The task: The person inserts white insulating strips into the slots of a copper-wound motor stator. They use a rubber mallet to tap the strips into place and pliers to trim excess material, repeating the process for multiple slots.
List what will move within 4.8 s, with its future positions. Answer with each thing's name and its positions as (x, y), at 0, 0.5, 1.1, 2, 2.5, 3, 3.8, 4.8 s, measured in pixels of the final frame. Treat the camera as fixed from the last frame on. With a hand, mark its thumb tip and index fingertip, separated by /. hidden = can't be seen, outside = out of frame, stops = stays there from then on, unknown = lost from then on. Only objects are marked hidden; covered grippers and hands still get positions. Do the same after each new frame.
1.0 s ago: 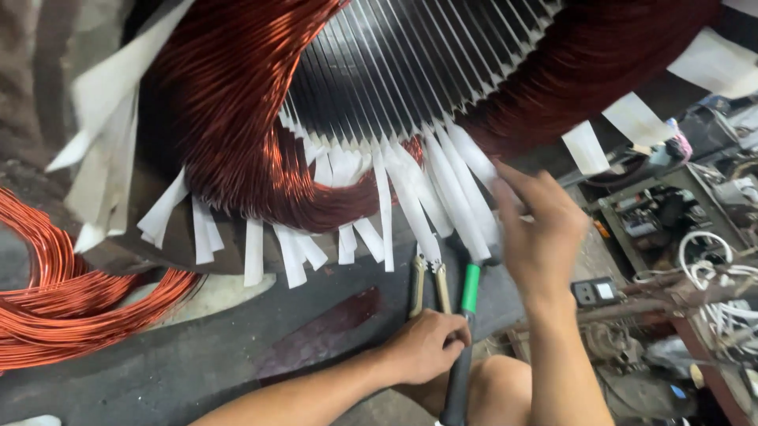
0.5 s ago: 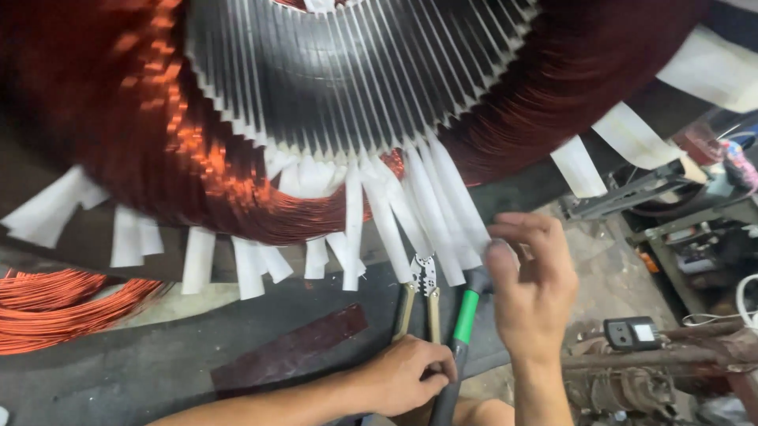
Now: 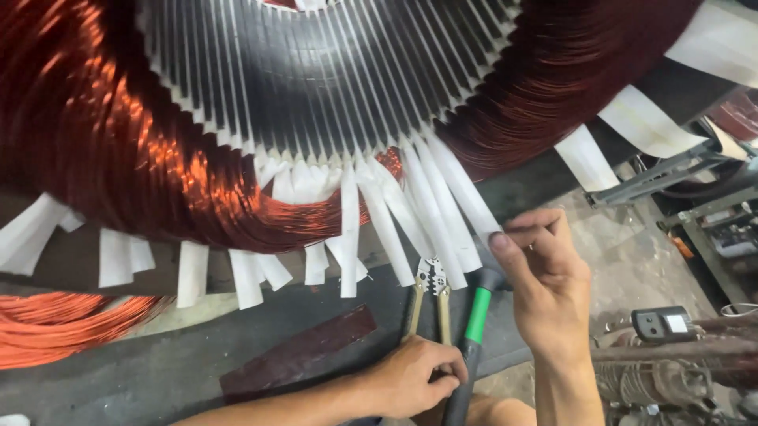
metal pliers with tan handles: (430, 296) (430, 296) (430, 296) (464, 307) (532, 264) (472, 193) (449, 180) (451, 212)
left hand: (455, 378)/(463, 381) (454, 376)/(463, 380) (463, 377)/(460, 376) (476, 198)/(461, 144) (446, 196)/(450, 162) (466, 219)/(448, 159) (470, 226)/(451, 161) (425, 193)/(423, 169)
right hand: (501, 237)/(498, 253) (513, 252)/(500, 267) (445, 335)/(439, 326) (455, 290)/(454, 266) (501, 300)/(490, 258) (491, 211)/(525, 240) (474, 202)/(517, 265) (485, 238)/(513, 308)

